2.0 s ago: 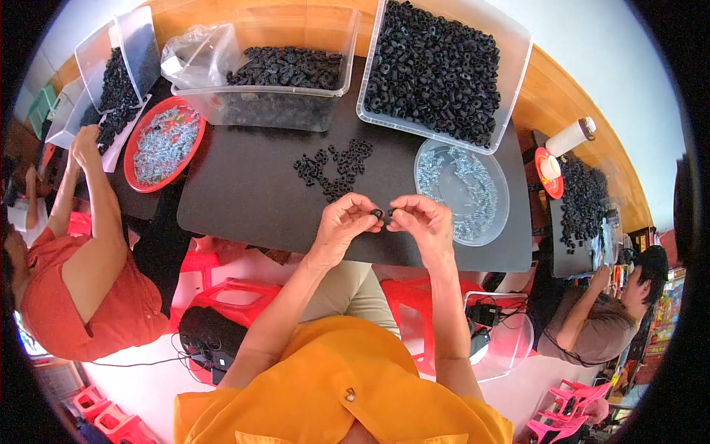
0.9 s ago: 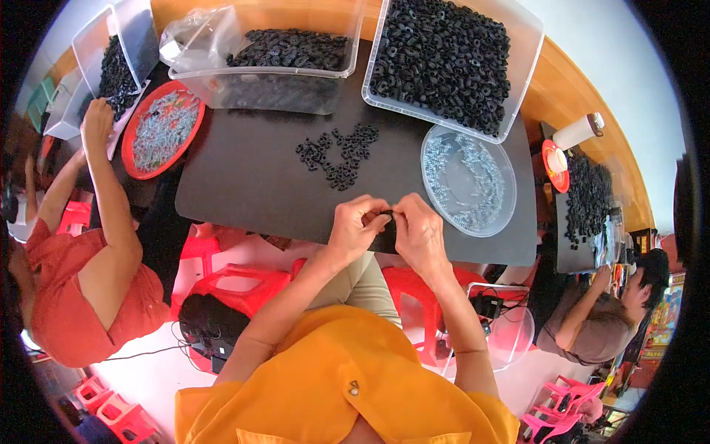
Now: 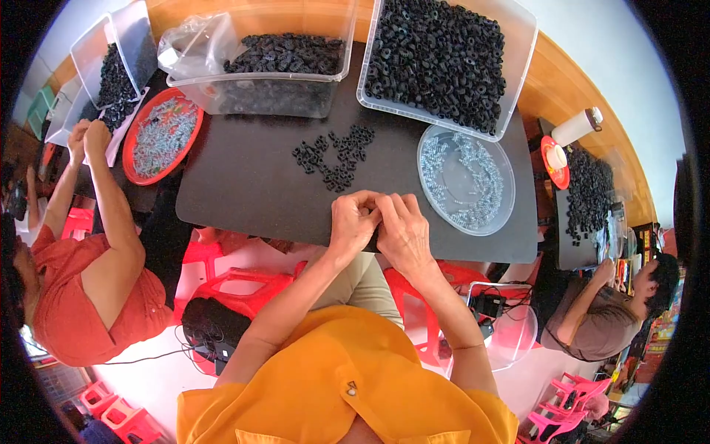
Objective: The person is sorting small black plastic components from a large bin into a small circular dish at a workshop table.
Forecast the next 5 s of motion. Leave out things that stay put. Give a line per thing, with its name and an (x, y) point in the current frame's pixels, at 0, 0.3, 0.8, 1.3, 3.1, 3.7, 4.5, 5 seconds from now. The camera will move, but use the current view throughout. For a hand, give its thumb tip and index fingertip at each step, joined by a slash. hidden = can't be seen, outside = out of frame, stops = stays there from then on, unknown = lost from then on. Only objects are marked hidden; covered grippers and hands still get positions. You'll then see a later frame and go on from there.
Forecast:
black plastic housing: hidden hidden hidden hidden (396, 216) (370, 208) stops
left hand: (382, 206)/(381, 202) (379, 201)/(378, 196) (313, 74)/(307, 57) (396, 108)/(389, 104) (389, 219)/(394, 209) (363, 212)/(367, 203) (364, 214)/(368, 206) (362, 219)/(366, 207)
right hand: (388, 219)/(382, 206) (382, 215)/(387, 191) (385, 230)/(394, 215) (383, 230)/(387, 223) (408, 216)/(411, 210) (385, 178)/(383, 171) (379, 165)/(375, 154) (382, 210)/(378, 202)

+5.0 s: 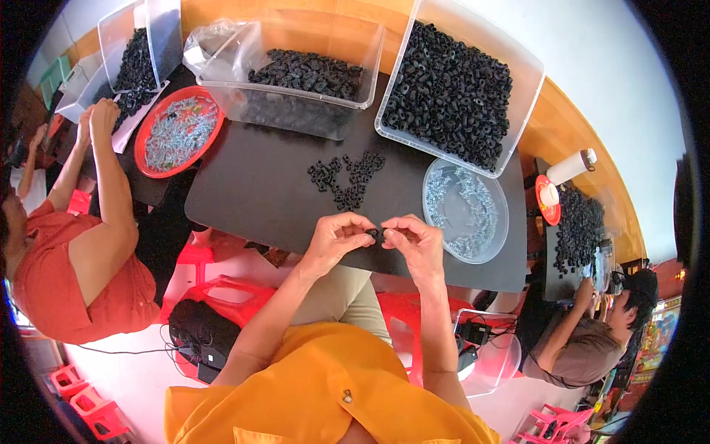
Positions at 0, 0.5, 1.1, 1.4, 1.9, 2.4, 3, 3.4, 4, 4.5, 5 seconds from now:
black plastic housing: (373, 233) (375, 236) (374, 235) (380, 231) (374, 226) (370, 222) (364, 203) hidden hidden hidden hidden
left hand: (368, 238)/(372, 228) (372, 240)/(377, 232) (371, 240)/(374, 232) (374, 234)/(376, 226) (373, 230)/(372, 223) (370, 227)/(369, 222) (361, 208)/(360, 201) (326, 67)/(321, 52) (418, 138)/(420, 132) (420, 156)/(422, 142) (409, 149)/(415, 135)
right hand: (387, 231)/(384, 224) (388, 240)/(388, 231) (385, 237)/(387, 236) (390, 236)/(386, 224) (376, 238)/(379, 214) (374, 232)/(375, 212) (374, 239)/(387, 215) (377, 244)/(386, 229) (377, 247)/(379, 237) (376, 249)/(379, 238) (468, 228)/(470, 220)

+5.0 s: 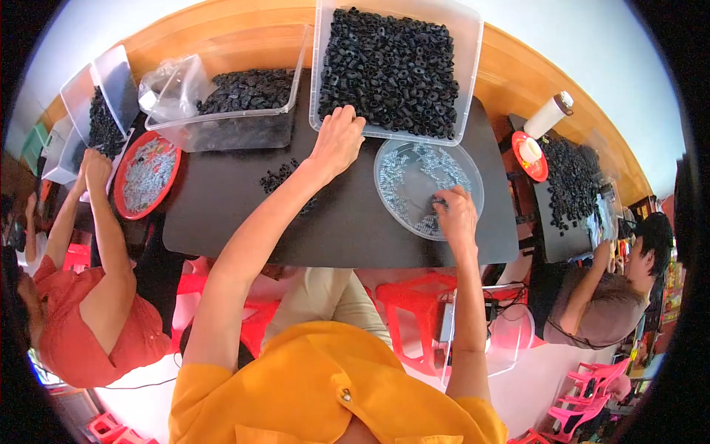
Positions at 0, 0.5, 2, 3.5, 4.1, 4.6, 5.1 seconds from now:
black plastic housing: hidden (342, 125) (343, 231) (346, 233) stops
small black plastic ring piece: hidden hidden hidden (339, 191) (351, 229) (356, 235) (355, 234)
left hand: (357, 138)/(359, 123) (339, 131)/(345, 120) (347, 236)/(344, 227) (345, 240)/(343, 232) (344, 237)/(342, 228) (347, 241)/(347, 234) (348, 241)/(347, 235)
right hand: (441, 204)/(441, 195) (443, 194)/(445, 189) (351, 231)/(354, 226) (341, 192)/(335, 183) (354, 228)/(347, 220) (360, 238)/(357, 228) (360, 235)/(360, 230)

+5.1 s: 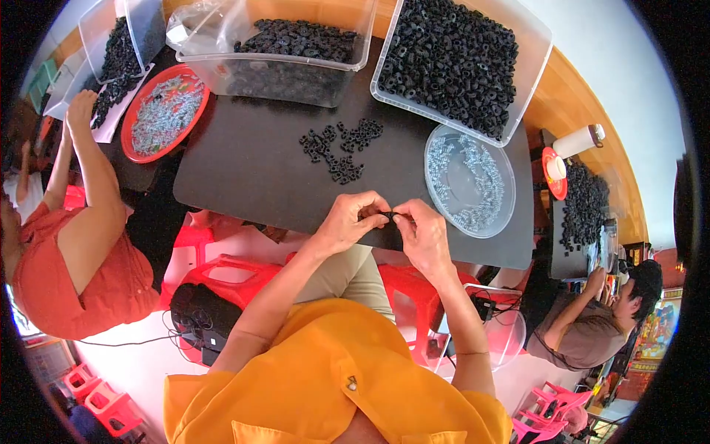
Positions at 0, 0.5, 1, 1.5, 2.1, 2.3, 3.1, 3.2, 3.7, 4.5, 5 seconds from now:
black plastic housing: (387, 214) (386, 205) (382, 198) (379, 198) (379, 191) (381, 190) (368, 178) (356, 135) hidden hidden hidden
black plastic housing: hidden hidden hidden hidden hidden hidden hidden hidden hidden (434, 105) (390, 205)
left hand: (384, 219)/(384, 213) (382, 210)/(381, 202) (379, 199)/(377, 193) (372, 193)/(375, 194) (376, 198)/(380, 196) (380, 198)/(382, 195) (362, 182)/(368, 178) (347, 141)/(351, 129) (393, 82)/(400, 69) (441, 115)/(433, 103) (395, 209)/(391, 203)
right hand: (399, 216)/(400, 211) (391, 214)/(392, 199) (382, 207)/(387, 184) (379, 206)/(386, 183) (380, 202)/(384, 174) (379, 202)/(386, 175) (375, 204)/(396, 170) (384, 209)/(409, 180) (384, 210)/(390, 201) (381, 214)/(384, 208) (455, 155)/(452, 144)

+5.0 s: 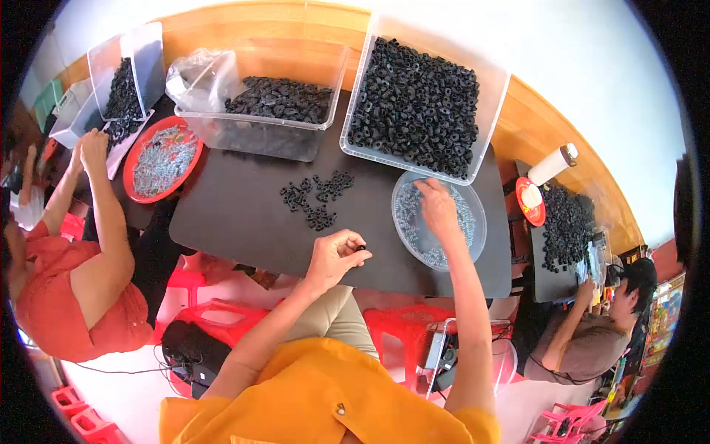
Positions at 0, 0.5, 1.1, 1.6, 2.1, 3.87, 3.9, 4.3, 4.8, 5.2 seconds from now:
black plastic housing: (362, 248) (360, 247) (358, 249) (359, 249) (359, 249) (349, 266) (344, 265) (338, 254) (361, 246) (360, 250)
small black plastic ring piece: hidden hidden hidden hidden hidden hidden hidden (332, 210) (370, 247) (367, 249)
left hand: (366, 251)/(362, 246) (366, 253)/(361, 248) (364, 254)/(359, 247) (364, 254)/(359, 248) (364, 254)/(359, 247) (349, 271)/(349, 261) (345, 271)/(344, 261) (338, 260)/(336, 251) (359, 252)/(361, 243) (360, 255)/(361, 246)
right hand: (424, 197)/(420, 187) (440, 205)/(439, 204) (452, 218)/(453, 211) (454, 240)/(452, 232) (443, 232)/(443, 226) (357, 224)/(352, 218) (352, 220)/(347, 213) (343, 217)/(338, 210) (375, 246)/(372, 238) (374, 252)/(372, 243)

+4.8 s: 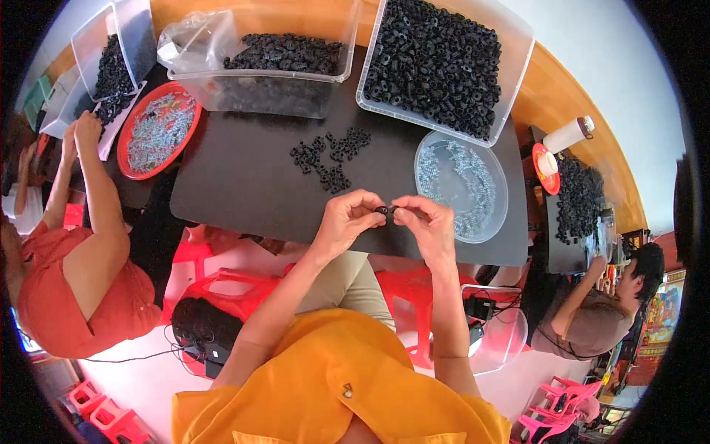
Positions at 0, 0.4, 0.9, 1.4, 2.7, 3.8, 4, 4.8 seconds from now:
right hand: (397, 211)/(394, 201) (397, 217)/(395, 207) (395, 216)/(395, 211) (393, 216)/(393, 213) (392, 215)/(389, 207) (380, 216)/(378, 199) (380, 215)/(387, 195) (380, 221)/(387, 212)

